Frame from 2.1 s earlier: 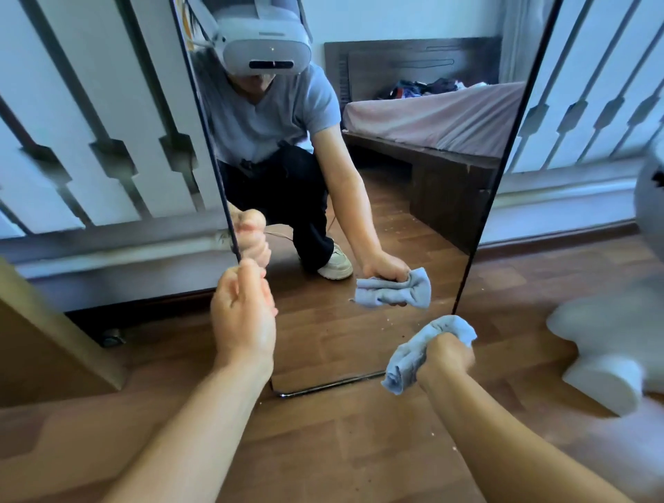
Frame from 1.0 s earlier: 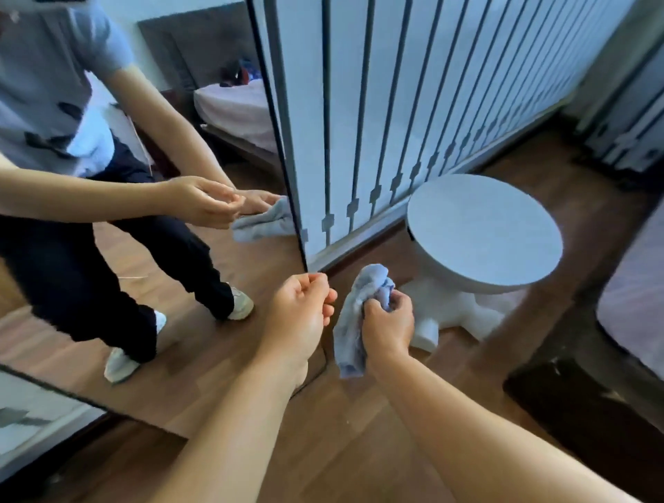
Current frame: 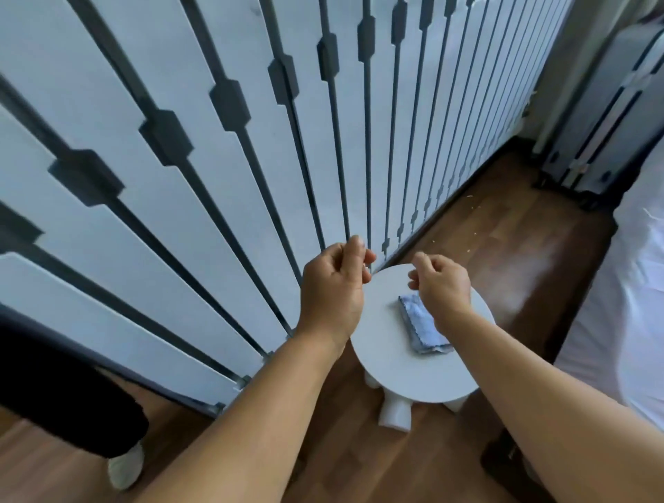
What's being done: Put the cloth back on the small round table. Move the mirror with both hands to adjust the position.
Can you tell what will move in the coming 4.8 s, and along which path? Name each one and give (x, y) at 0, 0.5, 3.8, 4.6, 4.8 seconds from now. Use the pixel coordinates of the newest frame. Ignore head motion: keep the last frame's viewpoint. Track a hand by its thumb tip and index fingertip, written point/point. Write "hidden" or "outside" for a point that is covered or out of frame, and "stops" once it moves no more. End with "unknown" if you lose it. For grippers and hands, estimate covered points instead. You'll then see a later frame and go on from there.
black-framed full-length mirror: (73, 425) (73, 425) outside outside hidden
right hand: (419, 255)/(411, 272) outside unknown

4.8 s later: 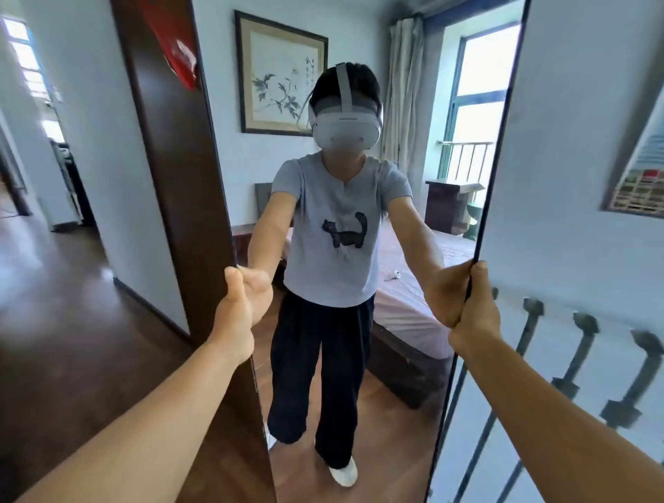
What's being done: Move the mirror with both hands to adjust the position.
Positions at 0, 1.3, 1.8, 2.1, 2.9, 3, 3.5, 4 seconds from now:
black-framed full-length mirror: (351, 264) outside outside outside outside outside outside outside
right hand: (475, 261)/(453, 279) outside outside outside outside outside outside outside

